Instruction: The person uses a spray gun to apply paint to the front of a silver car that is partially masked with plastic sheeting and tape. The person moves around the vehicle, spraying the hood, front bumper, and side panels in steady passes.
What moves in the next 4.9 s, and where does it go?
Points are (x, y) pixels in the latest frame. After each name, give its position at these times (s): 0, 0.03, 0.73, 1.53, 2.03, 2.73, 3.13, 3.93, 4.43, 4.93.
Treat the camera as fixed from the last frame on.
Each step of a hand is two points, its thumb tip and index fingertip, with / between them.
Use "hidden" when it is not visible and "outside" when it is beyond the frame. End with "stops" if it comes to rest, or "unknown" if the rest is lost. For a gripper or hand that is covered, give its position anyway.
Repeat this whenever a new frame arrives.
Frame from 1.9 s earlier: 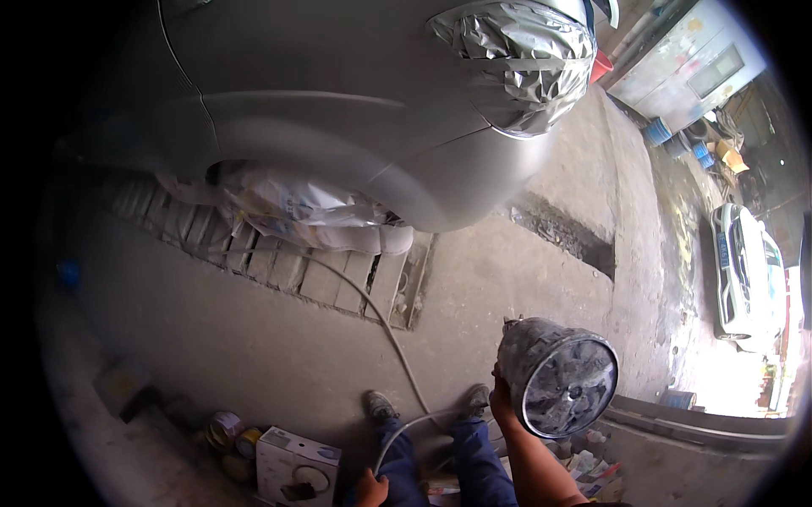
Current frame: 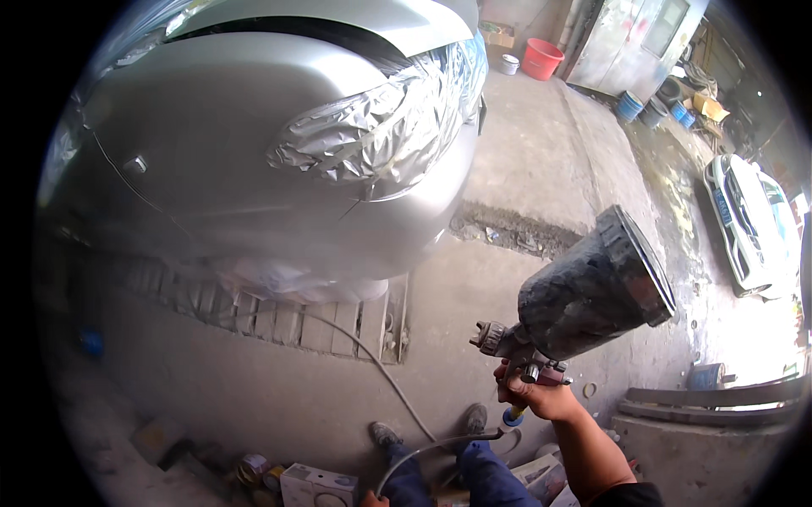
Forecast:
paint spray gun with cup: (571, 311) (568, 286) (616, 260) (539, 359) (411, 397) (410, 378) (481, 345) (470, 310) (538, 289) (529, 294)
grey air hose: (406, 458) (410, 455) (438, 435) (435, 451) (420, 469) (420, 456) (417, 452) (407, 447) (420, 422) (435, 415)
left hand: (384, 496)/(376, 494) (387, 495)/(378, 492) (430, 484)/(413, 479) (428, 493)/(417, 478) (424, 495)/(422, 484) (417, 493)/(415, 483) (413, 492)/(410, 482) (401, 487)/(395, 474) (415, 475)/(407, 466) (420, 439)/(417, 439)
right hand: (510, 381)/(506, 362) (520, 366)/(515, 351) (574, 296)/(572, 289) (483, 368)/(496, 350) (420, 383)/(425, 367) (421, 377)/(426, 362) (451, 361)/(454, 356) (451, 333)/(452, 334) (507, 306)/(505, 307) (527, 334)/(519, 337)

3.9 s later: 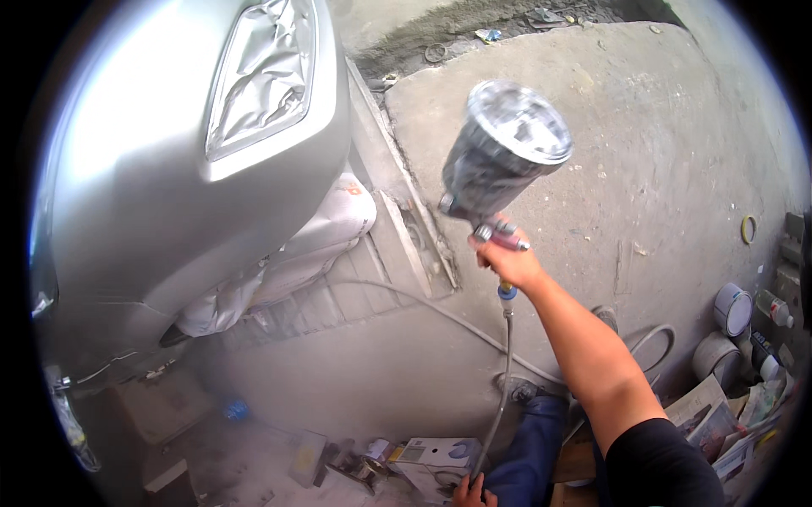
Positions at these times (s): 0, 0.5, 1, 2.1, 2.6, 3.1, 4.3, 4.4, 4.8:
paint spray gun with cup: (488, 171) (599, 60) (559, 59) outside outside hidden outside outside (450, 8)
grey air hose: (495, 425) (502, 388) (501, 400) (589, 228) (602, 89) (553, 42) (583, 185) (598, 216) (614, 202)
left hand: (488, 491)/(478, 475) (499, 482)/(488, 468) (477, 455)/(475, 451) (607, 317)/(600, 320) (600, 179)/(593, 194) (591, 100)/(583, 113) (598, 235)/(609, 248) (606, 267)/(618, 279) (626, 229)/(630, 250)
right hand: (471, 239)/(480, 236) (553, 127)/(552, 131) (632, 245)/(604, 251) outside outside outside outside/(469, 4) (484, 30)/(495, 42) (500, 34)/(502, 43)

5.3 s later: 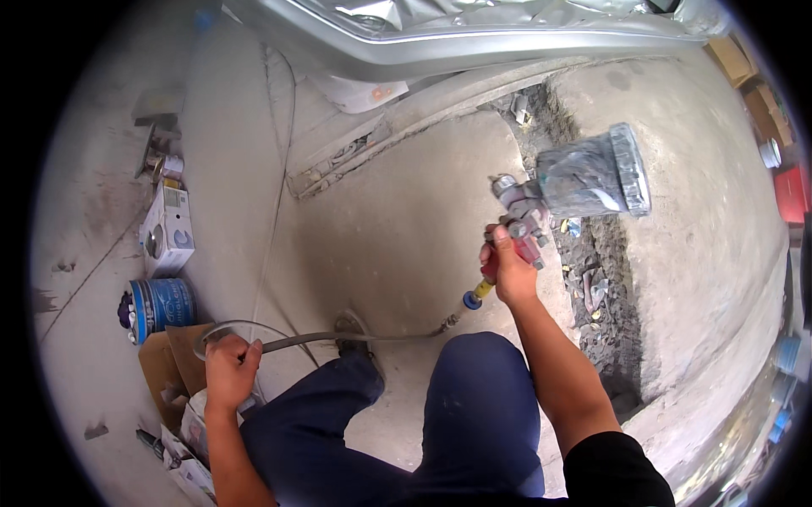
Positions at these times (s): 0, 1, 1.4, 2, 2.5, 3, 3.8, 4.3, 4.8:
paint spray gun with cup: (558, 190) (625, 217) (541, 208) (629, 169) (748, 198) (781, 212) hidden hidden hidden
grey air hose: (311, 337) (357, 311) (351, 289) (372, 291) (382, 286) (390, 291) (320, 398) (289, 423) (271, 406)
left hand: (258, 346)/(249, 364) (308, 310)/(296, 318) (303, 307)/(293, 314) (308, 301)/(298, 308) (319, 313)/(309, 316) (317, 304)/(308, 309) (261, 437)/(254, 437) (230, 440)/(227, 444) (201, 408)/(199, 415)
right hand: (499, 229)/(489, 233) (522, 236)/(525, 206) (492, 206)/(499, 190) (551, 203)/(546, 194) (693, 184)/(677, 183) (723, 209)/(705, 208) (707, 337)/(665, 339) (464, 468)/(508, 396) unknown

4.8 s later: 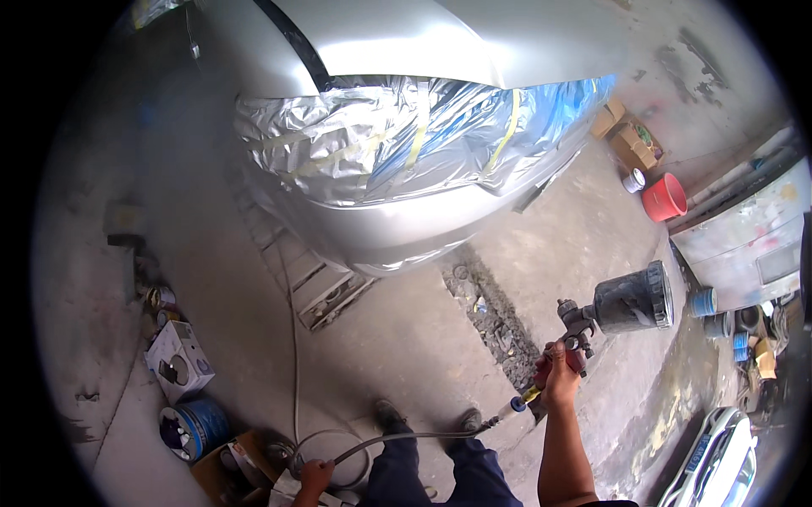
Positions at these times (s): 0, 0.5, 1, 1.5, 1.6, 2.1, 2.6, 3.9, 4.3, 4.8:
paint spray gun with cup: (609, 312) (478, 320) (644, 321) (594, 237) (628, 232) (616, 215) (624, 220) (620, 215) (657, 179) (596, 292)
grey air hose: (374, 441) (356, 452) (367, 447) (404, 455) (421, 452) (477, 436) (471, 439) (522, 419) (535, 384) (530, 419)
left hand: (332, 462)/(325, 471) (317, 465)/(309, 473) (325, 455)/(316, 464) (357, 469)/(346, 479) (376, 470)/(365, 481) (443, 458)/(425, 470) (440, 468)/(422, 482) (495, 435)/(473, 446) (505, 420)/(487, 433) (504, 441)/(487, 444)
right hand: (555, 343)/(546, 349) (430, 394)/(429, 390) (591, 357)/(580, 359) (571, 294)/(557, 308) (603, 275)/(593, 287) (605, 265)/(600, 268) (610, 265)/(601, 276) (613, 253)/(612, 257) (636, 202)/(635, 210) (593, 315)/(593, 305)

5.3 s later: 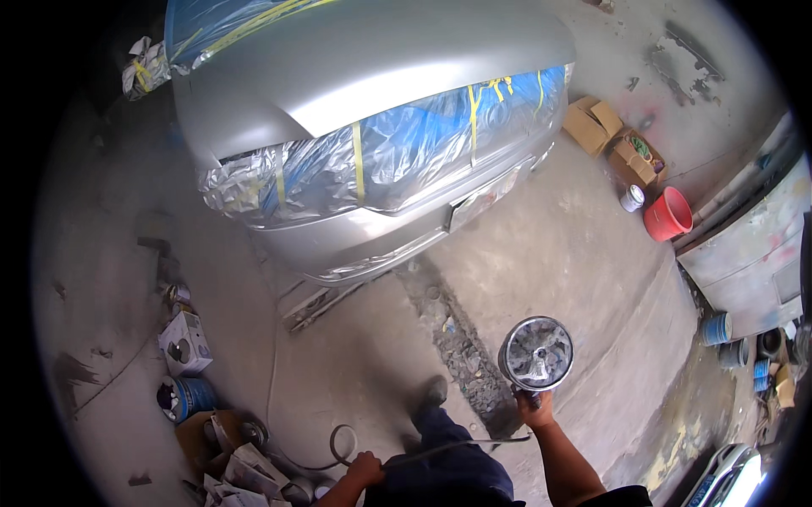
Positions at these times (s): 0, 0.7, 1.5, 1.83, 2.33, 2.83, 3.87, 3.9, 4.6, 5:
paint spray gun with cup: (534, 359) (546, 428) (457, 465) (379, 488) (342, 447) hidden hidden hidden hidden (531, 445)
grey air hose: (431, 451) (426, 499) (375, 500) (337, 491) (306, 462) (269, 431) (264, 429) (264, 428) (297, 426) (352, 418)
left hand: (381, 472)/(376, 468) outside (336, 503)/(336, 501) (309, 494)/(309, 491) (281, 466)/(280, 465) (249, 431)/(246, 431) (243, 429)/(242, 430) (243, 429)/(242, 429) (267, 432)/(265, 430) (310, 424)/(305, 421)
right hand: (516, 392)/(517, 385) (525, 467)/(525, 463) (436, 493)/(436, 484) (373, 501)/(372, 482) (337, 472)/(336, 454) unknown

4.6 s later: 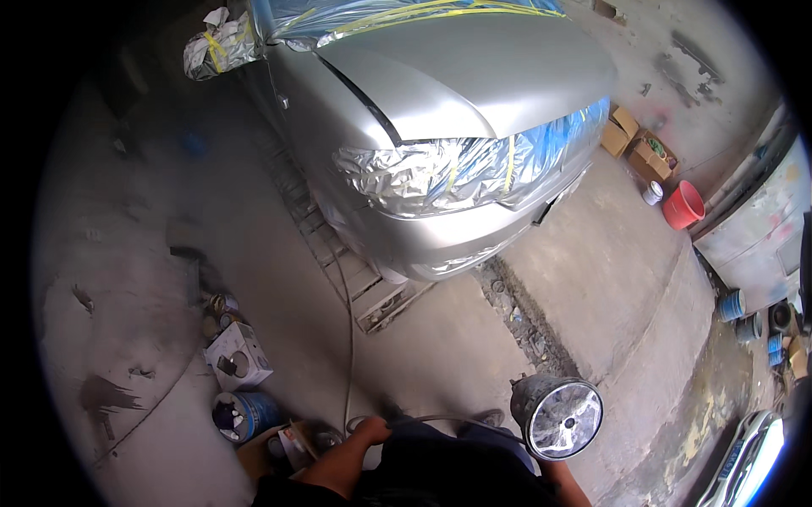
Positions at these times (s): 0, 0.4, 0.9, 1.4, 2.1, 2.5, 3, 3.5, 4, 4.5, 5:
paint spray gun with cup: hidden (655, 367) (712, 320) (687, 254) (654, 165) (657, 156) (655, 142) (649, 147) (663, 143) (664, 125) (657, 180)
grey air hose: (425, 418) (489, 396) (539, 343) (574, 316) (615, 283) (622, 278) (646, 270) (664, 258) (666, 252) (667, 256) (650, 284)
left hand: (393, 431)/(386, 431) (452, 410)/(442, 409) (505, 353)/(494, 356) (551, 333)/(537, 338) (613, 302)/(605, 311) (625, 297)/(617, 307) (665, 293)/(661, 305) (674, 274)/(671, 284) (673, 271)/(668, 280) (681, 275)/(677, 285) (685, 273)/(682, 280)

